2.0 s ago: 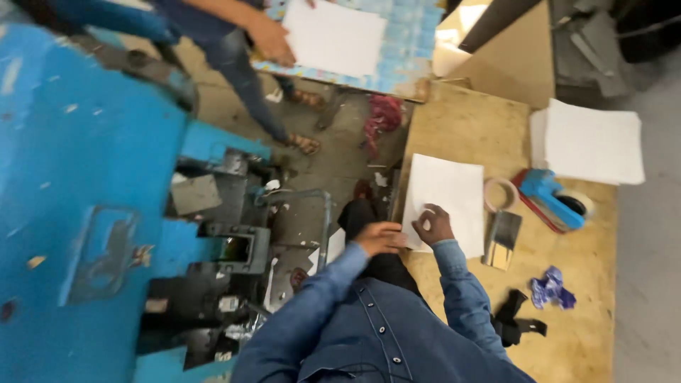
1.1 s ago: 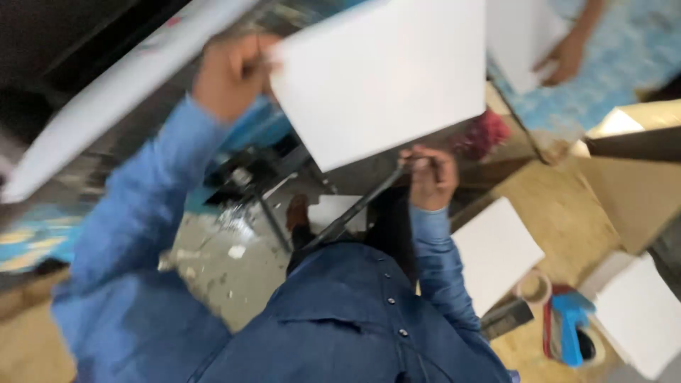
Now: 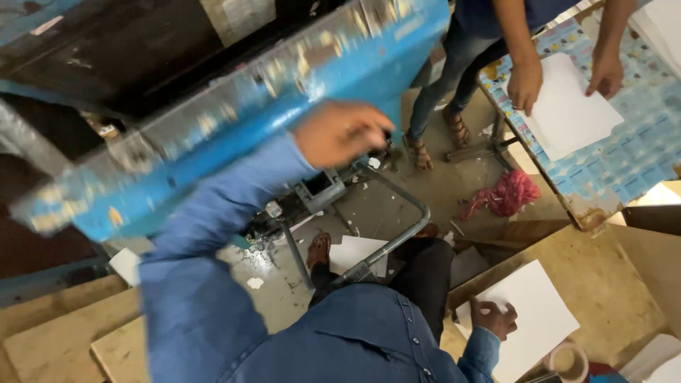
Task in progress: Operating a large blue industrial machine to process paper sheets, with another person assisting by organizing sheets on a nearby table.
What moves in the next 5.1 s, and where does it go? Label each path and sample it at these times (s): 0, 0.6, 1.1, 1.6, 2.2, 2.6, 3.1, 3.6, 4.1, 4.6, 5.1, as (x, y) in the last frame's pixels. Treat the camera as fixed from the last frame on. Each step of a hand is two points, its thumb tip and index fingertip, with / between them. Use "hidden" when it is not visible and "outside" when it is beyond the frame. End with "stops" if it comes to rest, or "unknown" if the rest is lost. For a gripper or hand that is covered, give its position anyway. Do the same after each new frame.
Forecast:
white paper sheet: (524, 317) (512, 301) (435, 142) (322, 111) hidden hidden hidden hidden (552, 67) stops
white paper sheet: hidden hidden (505, 292) (505, 292) (519, 296) (528, 300) (491, 270) (359, 36) (307, 88) hidden hidden
white paper sheet: hidden hidden hidden hidden hidden hidden (490, 254) (490, 254) (490, 254) (515, 288) (520, 283)
left hand: (376, 142)/(386, 130) (475, 293)/(477, 288) (343, 135)/(351, 130) (266, 108)/(262, 106) (307, 59)/(306, 47) (472, 252)/(482, 268) (462, 271)/(472, 263) (271, 36)/(274, 29) (248, 86)/(243, 84) (373, 105)/(382, 95) (487, 293)/(482, 283)
right hand: (472, 299)/(482, 306) (503, 315)/(520, 313) (467, 199)/(485, 177) (413, 173)/(419, 149) (464, 279)/(477, 286) (498, 296)/(505, 301) (497, 292)/(514, 286) (406, 113)/(415, 74) (433, 189)/(434, 175) (461, 275)/(473, 283) (507, 289)/(507, 288)

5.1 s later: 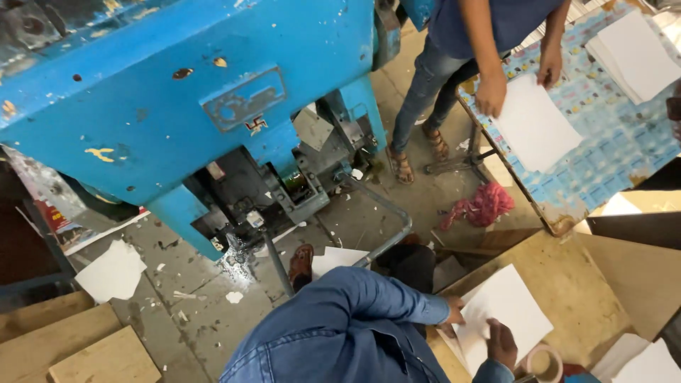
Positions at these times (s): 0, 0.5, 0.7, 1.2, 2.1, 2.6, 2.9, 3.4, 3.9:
white paper sheet: (500, 317) (428, 218) (366, 93) (289, 115) hidden hidden hidden (488, 63) (488, 63)
white paper sheet: hidden (483, 300) (483, 300) (483, 300) (500, 313) (497, 291) (400, 163) (291, 102) (257, 66)
white paper sheet: hidden hidden hidden hidden hidden (480, 280) (480, 280) (480, 280) (490, 296)
left hand: (469, 326)/(464, 316) (373, 209)/(379, 204) (291, 100)/(293, 90) (241, 115)/(237, 111) (449, 285)/(453, 294) (445, 289)/(453, 286) (334, 160)/(340, 159) (240, 96)/(232, 93) (247, 42)/(241, 26)
right hand: (488, 322)/(488, 321) (434, 253)/(450, 237) (408, 162)/(415, 141) (372, 181)/(374, 160) (464, 304)/(472, 310) (498, 314)/(519, 310) (423, 212)/(437, 196) (352, 144)/(355, 125) (444, 277)/(460, 283)

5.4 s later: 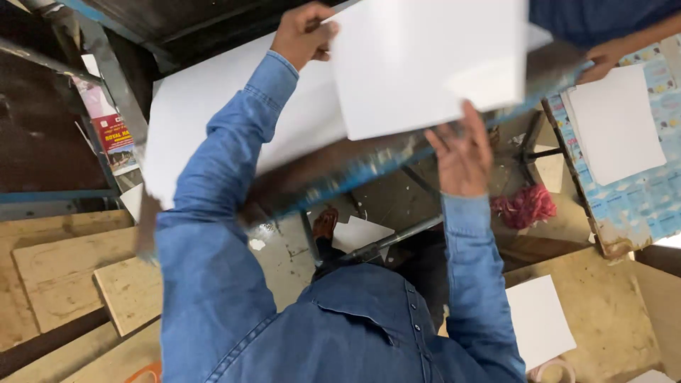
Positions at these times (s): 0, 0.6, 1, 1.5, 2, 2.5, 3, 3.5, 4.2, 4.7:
white paper sheet: (428, 59) (353, 80) hidden hidden hidden hidden (638, 129) stops
white paper sheet: (535, 321) (535, 321) (538, 338) (537, 326) (510, 189) (377, 83) (341, 41) hidden hidden hidden
white paper sheet: hidden hidden hidden hidden (529, 318) (529, 318) (525, 314) (522, 331) (467, 207) (373, 75)
left hand: (337, 31)/(336, 27) (301, 63)/(292, 49) (454, 177)/(467, 172) (503, 330)/(512, 324) (433, 159)/(440, 157) (318, 67)/(312, 62) (309, 31)/(294, 10) (482, 280)/(488, 280) (418, 185)/(422, 184) (315, 47)/(314, 43)
right hand: (465, 145)/(471, 108) (492, 269)/(499, 266) (482, 304)/(492, 313) (532, 330)/(537, 330) (507, 227)/(519, 210) (460, 171)/(468, 147) (480, 287)/(494, 295) (482, 309)/(490, 315) (477, 246)/(491, 239) (440, 148)/(439, 124)

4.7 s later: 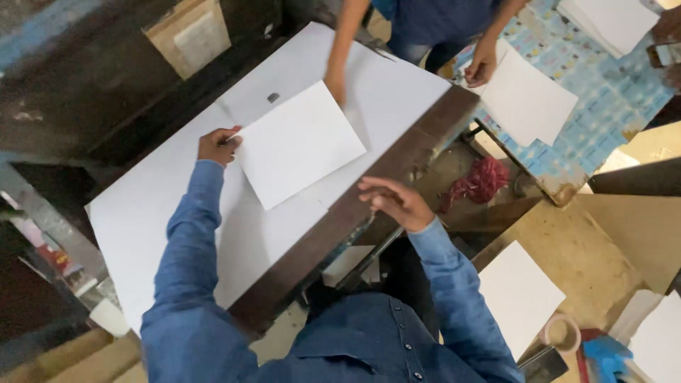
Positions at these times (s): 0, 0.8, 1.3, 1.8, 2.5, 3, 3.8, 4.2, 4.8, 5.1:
white paper sheet: (300, 145) hidden hidden hidden (550, 107) (550, 107) (550, 107) (550, 107) hidden hidden
white paper sheet: (516, 296) (514, 311) (500, 291) (428, 215) (286, 159) hidden hidden hidden (499, 74) (499, 74)
white paper sheet: hidden hidden hidden (512, 302) (512, 302) (516, 304) (472, 300) (358, 142) (264, 135) (484, 81)
white paper sheet: hidden hidden hidden hidden hidden hidden (508, 306) (508, 306) (508, 306) (493, 294)
left hand: (239, 137)/(237, 133) (370, 143)/(373, 128) (474, 308)/(467, 297) (375, 221)/(381, 210) (232, 161)/(230, 155) (283, 109)/(280, 89) (435, 298)/(443, 287) (265, 151)/(266, 136) (210, 139)/(202, 138) (193, 111)/(179, 101)
right hand: (379, 200)/(370, 179) (461, 305)/(474, 314) (489, 303)/(489, 300) (451, 245)/(464, 226) (452, 259)/(454, 247) (462, 299)/(474, 305) (492, 320)/(507, 313) (407, 202)/(402, 175) (434, 225)/(433, 215) (451, 277)/(465, 277)

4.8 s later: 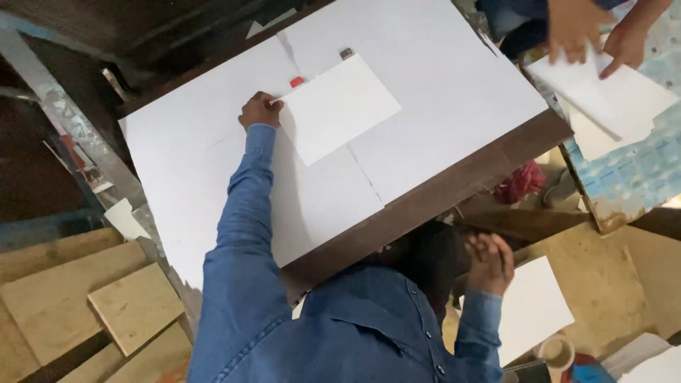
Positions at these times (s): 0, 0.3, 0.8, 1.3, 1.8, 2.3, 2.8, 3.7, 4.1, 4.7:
white paper sheet: (338, 110) (584, 102) (584, 102) (584, 102) (584, 102) (584, 102) (584, 102) (584, 102) (584, 102) hidden
white paper sheet: (527, 309) (521, 322) (517, 326) (517, 311) (431, 79) (338, 84) hidden hidden hidden (588, 86)
white paper sheet: hidden hidden hidden hidden (525, 291) (525, 291) (529, 303) (509, 258) (405, 78) (320, 93)
left hand: (282, 100)/(275, 97) (274, 67)/(262, 54) (451, 238)/(461, 239) (484, 310)/(496, 304) (337, 76)/(339, 54) (284, 78)/(278, 76) (384, 72)/(388, 56) (445, 252)/(455, 248) (312, 52)/(318, 35) (262, 89)/(258, 88)
right hand: (493, 245)/(494, 235) (484, 294)/(497, 298) (478, 309)/(485, 315) (522, 324)/(533, 323) (477, 167)/(488, 132) (452, 181)/(452, 161) (472, 283)/(485, 291) (501, 289)/(516, 285) (448, 155)/(462, 125) (462, 229)/(458, 215)

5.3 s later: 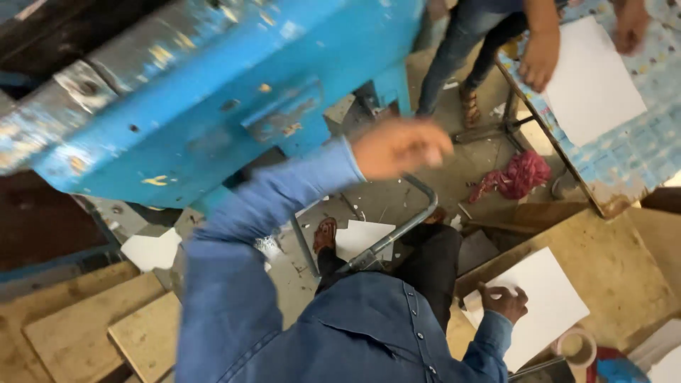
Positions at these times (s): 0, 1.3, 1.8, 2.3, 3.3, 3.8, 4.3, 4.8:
white paper sheet: hidden hidden hidden (522, 30) (569, 63) stops
white paper sheet: (532, 304) (323, 63) (303, 92) (462, 111) (354, 102) (319, 99) hidden hidden
white paper sheet: hidden (524, 275) (524, 275) (524, 275) (524, 275) (524, 275) (527, 290) (524, 293)
left hand: (436, 157)/(448, 150) (255, 52)/(254, 48) (253, 90)/(248, 89) (421, 13)/outside unknown
right hand: (479, 284)/(491, 290) (362, 106)/(371, 73) (467, 214)/(462, 200) (501, 83)/(470, 60) (426, 116)/(448, 70) (488, 214)/(489, 202) (473, 277)/(486, 285) (502, 289)/(505, 293)

